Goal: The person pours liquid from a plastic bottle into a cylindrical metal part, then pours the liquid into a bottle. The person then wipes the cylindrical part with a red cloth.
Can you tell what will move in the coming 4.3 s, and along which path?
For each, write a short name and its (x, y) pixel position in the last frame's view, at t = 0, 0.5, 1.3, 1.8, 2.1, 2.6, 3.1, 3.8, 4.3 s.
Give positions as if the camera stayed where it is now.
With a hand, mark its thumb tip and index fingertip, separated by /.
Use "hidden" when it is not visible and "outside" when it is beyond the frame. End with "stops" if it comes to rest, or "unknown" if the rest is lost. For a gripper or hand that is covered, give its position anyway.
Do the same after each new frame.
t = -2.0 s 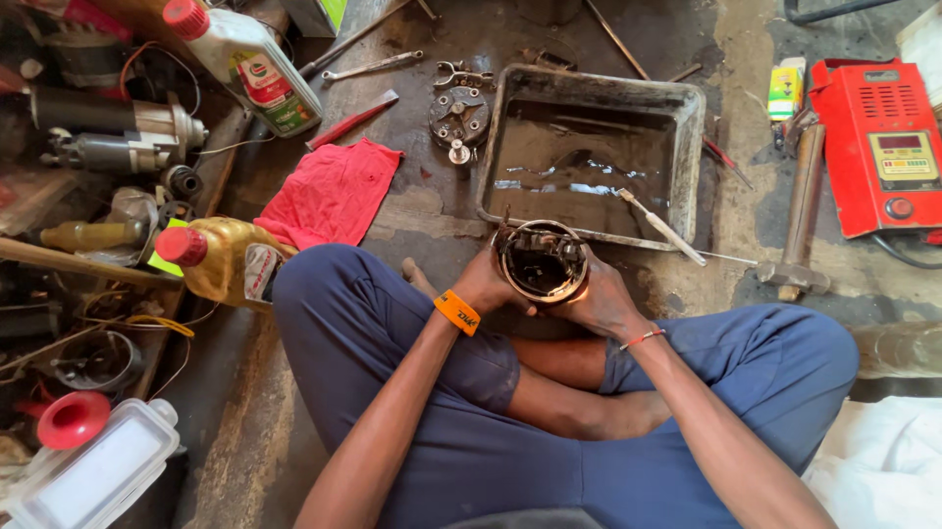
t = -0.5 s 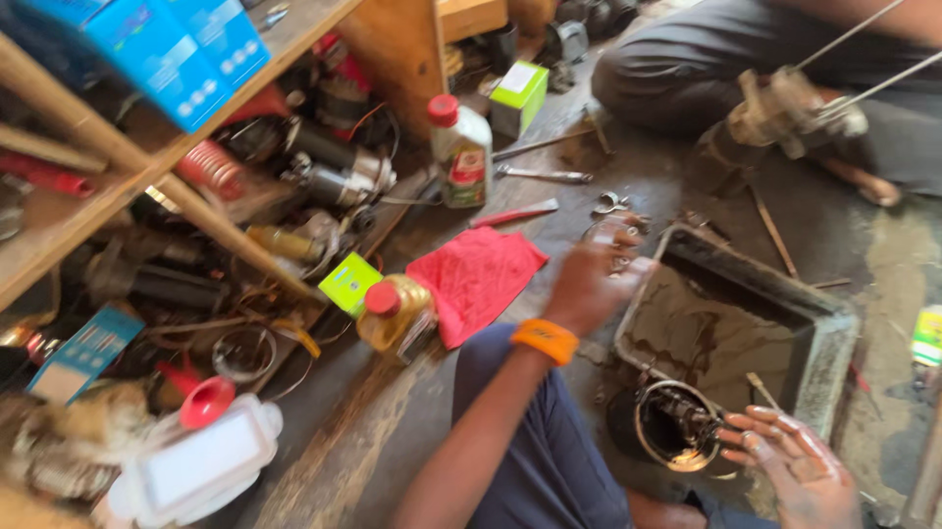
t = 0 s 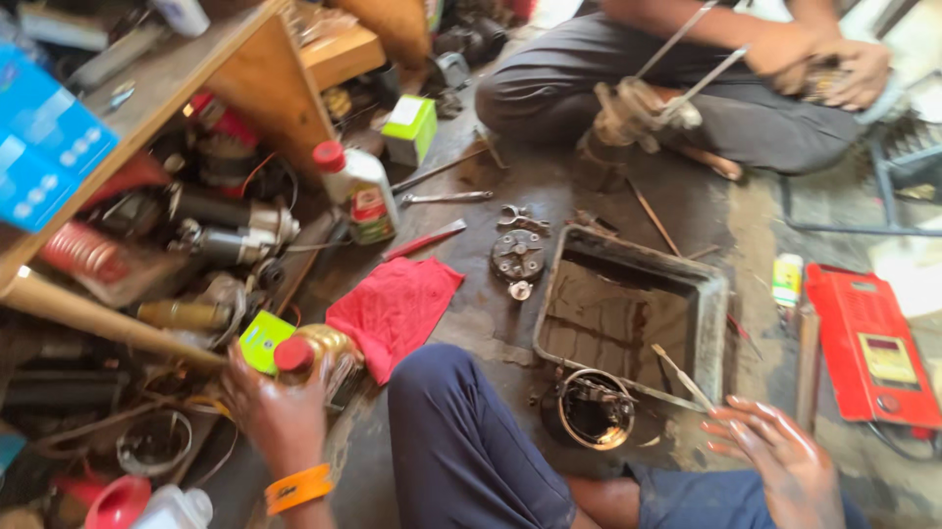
yellow plastic bottle: (324, 361) (445, 258) (507, 298) (507, 278) (510, 283) (504, 284) (499, 285) (500, 292) (495, 295)
red bottle cap: (293, 354) (431, 237) (494, 249) (503, 247) (511, 253) (503, 254) (491, 260) (494, 263) (493, 268)
small pale-handled brush: (683, 379) (683, 379) (683, 379) (683, 379) (683, 379) (683, 379) (683, 379) (658, 353) (688, 365)
left hand: (330, 363)/(235, 354) (465, 288)/(429, 238) (510, 304)/(487, 264) (504, 296)/(495, 252) (502, 289)/(496, 254) (499, 289)/(494, 251) (494, 281)/(493, 240) (506, 275)/(491, 234) (498, 281)/(508, 255)
right hand: (745, 432)/(737, 404) (605, 316)/(601, 288) (477, 259)/(510, 248) (488, 261)/(513, 246) (501, 270)/(500, 242) (512, 269)/(489, 239) (626, 274)/(637, 256) (667, 369)/(665, 354) (704, 395)/(689, 375)

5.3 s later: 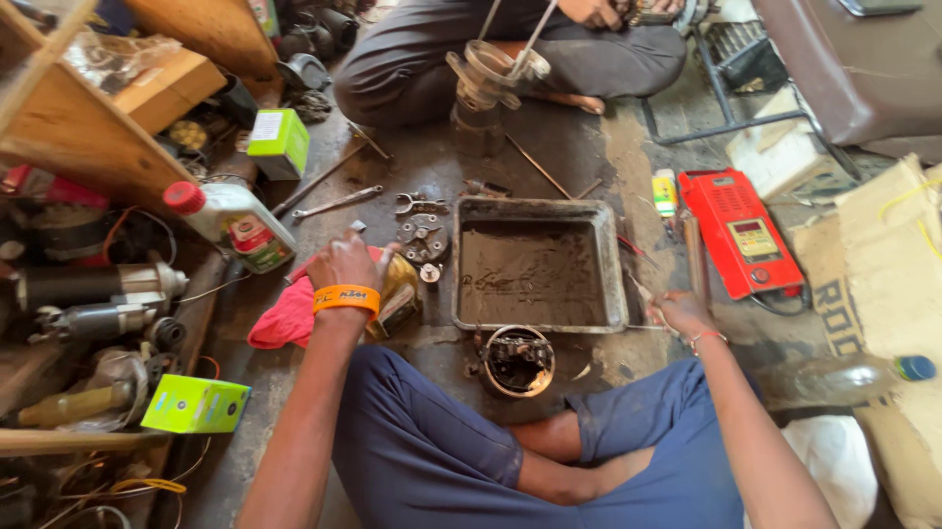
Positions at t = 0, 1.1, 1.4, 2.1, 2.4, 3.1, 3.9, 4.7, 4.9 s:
yellow plastic bottle: (395, 291) (382, 292) (386, 284) (398, 240) (471, 224) (526, 256) stops
red bottle cap: hidden (312, 299) (327, 283) (364, 245) (445, 222) hidden hidden hidden hidden
rectangular metal tray: (537, 264) (532, 266) (531, 265) (592, 236) (679, 209) (720, 207) (677, 208) (668, 202) (669, 200)
small pale-handled brush: (645, 295) (621, 309) stops
left hand: (393, 250)/(357, 241) (346, 300)/(329, 279) (385, 303)/(347, 262) (404, 233)/(373, 210) (484, 214)/(459, 187) (529, 250)/(515, 225) (525, 248)/(511, 221) (520, 240)/(523, 212) (520, 242)/(523, 211)
right hand: (653, 294)/(651, 298) (601, 287)/(595, 289) (608, 296)/(604, 297) (674, 297)/(670, 281) (765, 274)/(765, 263) (830, 280)/(823, 255) (805, 271)/(812, 219) (798, 257)/(808, 201) (800, 255)/(809, 201)

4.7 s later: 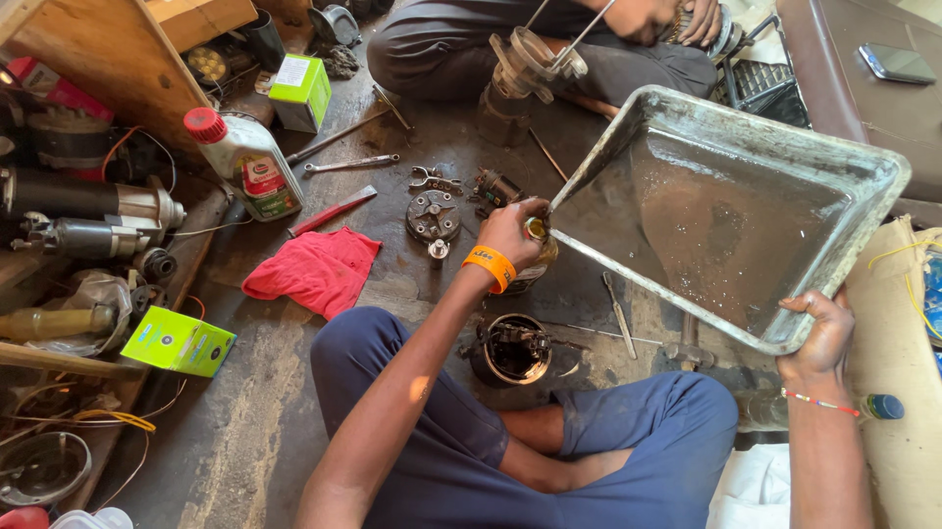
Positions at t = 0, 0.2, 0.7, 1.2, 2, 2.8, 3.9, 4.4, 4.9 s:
yellow plastic bottle: (534, 256) (535, 256) (533, 255) (532, 255) (523, 259) (506, 259) stops
rectangular metal tray: (727, 219) (729, 217) (730, 213) (730, 210) (728, 207) (723, 201) (722, 199) (719, 198) (715, 195)
left hand: (540, 233)/(547, 207) (539, 235)/(548, 205) (536, 236)/(546, 203) (538, 237)/(546, 203) (531, 238)/(527, 197) (443, 295)/(455, 276) (450, 316)/(447, 299) (446, 301)/(454, 276) (444, 305)/(455, 280)
right hand: (796, 302)/(814, 252) (798, 300)/(814, 252) (797, 297)/(817, 246) (799, 295)/(818, 240) (800, 294)/(828, 234) (798, 290)/(826, 229) (795, 288)/(820, 228) (792, 285)/(816, 224) (790, 283)/(817, 219)

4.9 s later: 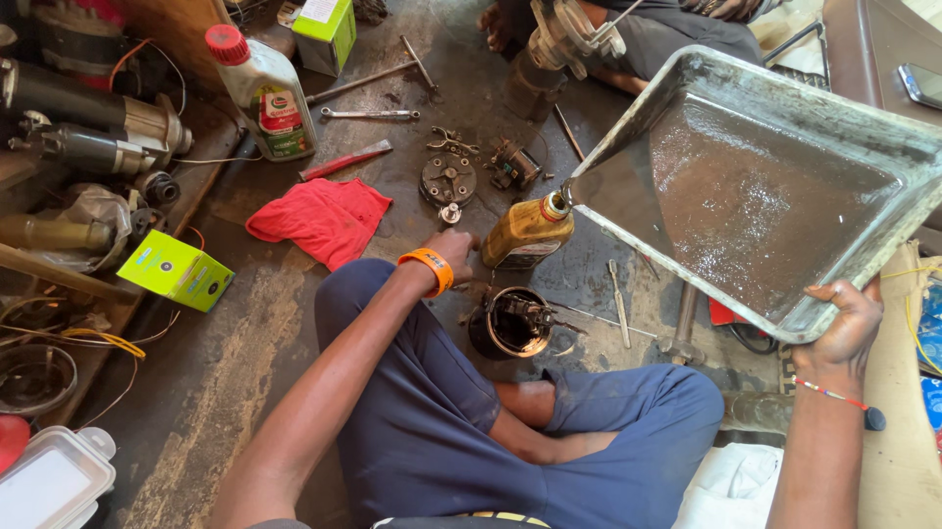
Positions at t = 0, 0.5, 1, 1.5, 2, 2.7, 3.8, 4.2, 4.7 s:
right hand: (820, 290)/(857, 232) (822, 290)/(860, 231) (820, 285)/(854, 227) (822, 285)/(855, 226) (821, 286)/(856, 228) (820, 288)/(851, 230) (829, 279)/(861, 221) (829, 277)/(860, 218) (835, 274)/(855, 223)

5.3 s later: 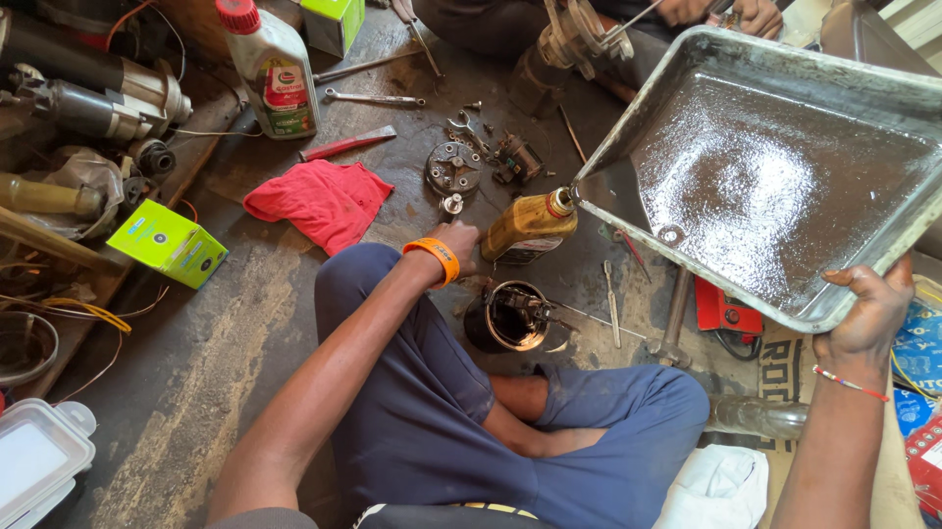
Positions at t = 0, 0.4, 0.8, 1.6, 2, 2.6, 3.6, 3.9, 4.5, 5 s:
rectangular metal tray: (771, 179) (773, 175) (773, 172) (770, 166) (772, 163) (773, 147) (771, 129) (767, 120) (775, 126) (818, 203)
small metal washer: (671, 235) (671, 233) (670, 231) (671, 230) (671, 225) (678, 217) (683, 205) (681, 200) (714, 189) hidden
left hand: (471, 265)/(474, 246) (468, 262)/(473, 246) (469, 263)/(472, 247) (468, 260)/(469, 249) (466, 260)/(469, 248) (471, 261)/(475, 245) (494, 212)/(494, 213) (497, 195)/(502, 198) (604, 179)/(602, 164) (624, 177)/(627, 176)
right hand: (836, 278)/(862, 229) (836, 275)/(872, 213) (839, 271)/(874, 210) (842, 261)/(872, 194) (842, 252)/(872, 183) (851, 237)/(893, 158) (851, 229)/(851, 216) (842, 226)/(842, 208) (841, 224)/outside (834, 300)/(880, 244)

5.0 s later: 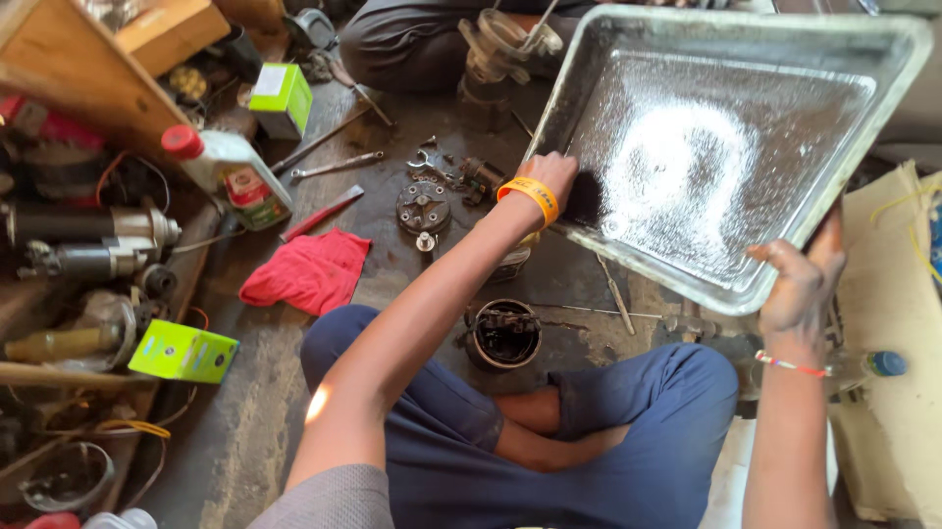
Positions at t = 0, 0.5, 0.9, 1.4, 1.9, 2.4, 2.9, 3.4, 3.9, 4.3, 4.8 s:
red bottle cap: hidden hidden hidden (566, 206) (554, 298) (543, 375) (366, 384) (394, 348) (449, 268) (446, 277) (448, 260)
rectangular metal tray: (721, 159) (710, 195) (716, 220) (743, 230) (703, 241) (452, 148) (341, 184) (622, 95) (698, 105) (663, 96) (593, 109)
left hand: (560, 180)/(563, 177) (611, 239)/(620, 227) (599, 255)/(607, 240) (597, 224)/(591, 211) (555, 297)/(555, 287) (562, 390)/(561, 377) (376, 385)/(372, 360) (363, 327)/(400, 323) (455, 280)/(460, 247) (451, 280)/(449, 254) (453, 267)/(442, 247)
right hand: (768, 250)/(797, 180) (760, 305)/(782, 255) (764, 324)/(788, 269) (766, 326)/(805, 288) (729, 332)/(743, 308) (559, 204)/(553, 175) (434, 201)/(425, 163) (751, 171)/(735, 162) (791, 206)/(794, 186) (745, 196)/(777, 86) (701, 227)/(745, 75)

